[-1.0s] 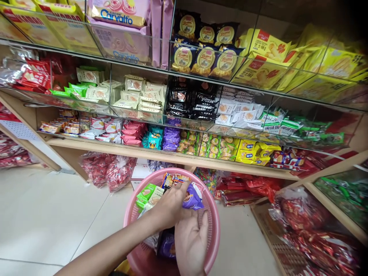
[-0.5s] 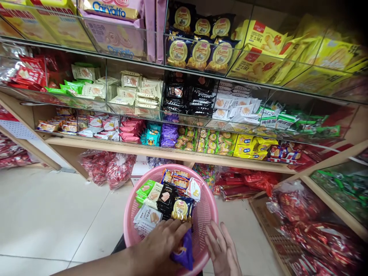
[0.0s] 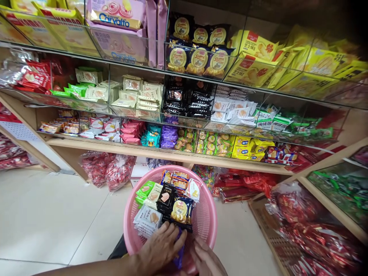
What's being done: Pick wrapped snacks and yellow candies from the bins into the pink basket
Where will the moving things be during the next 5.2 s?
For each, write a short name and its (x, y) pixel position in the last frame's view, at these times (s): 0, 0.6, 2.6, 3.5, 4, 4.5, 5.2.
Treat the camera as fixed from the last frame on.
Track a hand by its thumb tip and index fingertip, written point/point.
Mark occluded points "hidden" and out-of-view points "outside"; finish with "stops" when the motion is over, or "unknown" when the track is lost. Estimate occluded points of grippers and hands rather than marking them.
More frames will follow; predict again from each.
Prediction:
purple snack packet: hidden hidden (166, 136) (166, 136) (168, 136) (170, 135) (181, 143)
left hand: (181, 250)/(187, 232) (177, 238)/(180, 230) unknown
right hand: (197, 244)/(195, 235) (183, 235)/(178, 234) (173, 142)/(170, 132) (170, 140)/(169, 135) (171, 138)/(170, 135) (174, 139)/(173, 135) (185, 145)/(184, 145)

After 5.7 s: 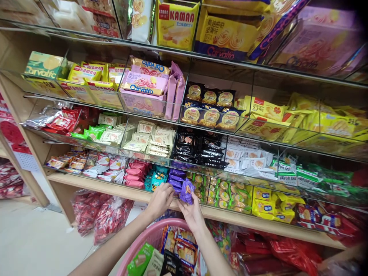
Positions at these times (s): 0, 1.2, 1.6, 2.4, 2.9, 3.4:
left hand: (173, 193)/(175, 196) (175, 182)/(179, 177) (179, 181)/(182, 175) (180, 179)/(180, 178) (177, 179)/(178, 177) (182, 180)/(179, 173)

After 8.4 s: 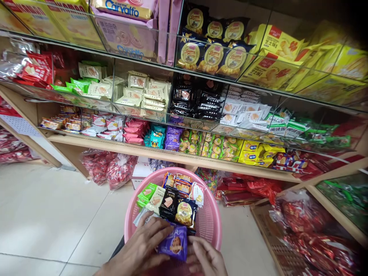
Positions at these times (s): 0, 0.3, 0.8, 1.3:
purple snack packet: (174, 243) (177, 240) (177, 238) (177, 235)
left hand: (168, 258)/(176, 232) (170, 251)/(177, 230) (170, 245)/(175, 233) (171, 239)/(175, 231)

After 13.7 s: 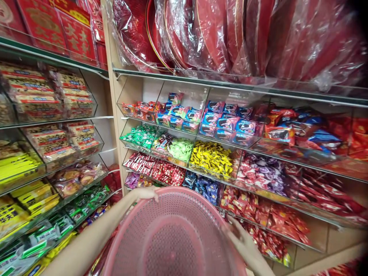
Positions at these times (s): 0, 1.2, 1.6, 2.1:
empty pink plastic basket: (173, 242) (178, 227) (187, 226) (188, 228)
left hand: (159, 202)/(167, 197) (183, 194)/(174, 192) (186, 186)/(175, 186) (187, 191)/(175, 192)
right hand: (220, 221)/(219, 213) (219, 188)/(220, 183) (223, 153)/(226, 153) (220, 154)/(219, 150)

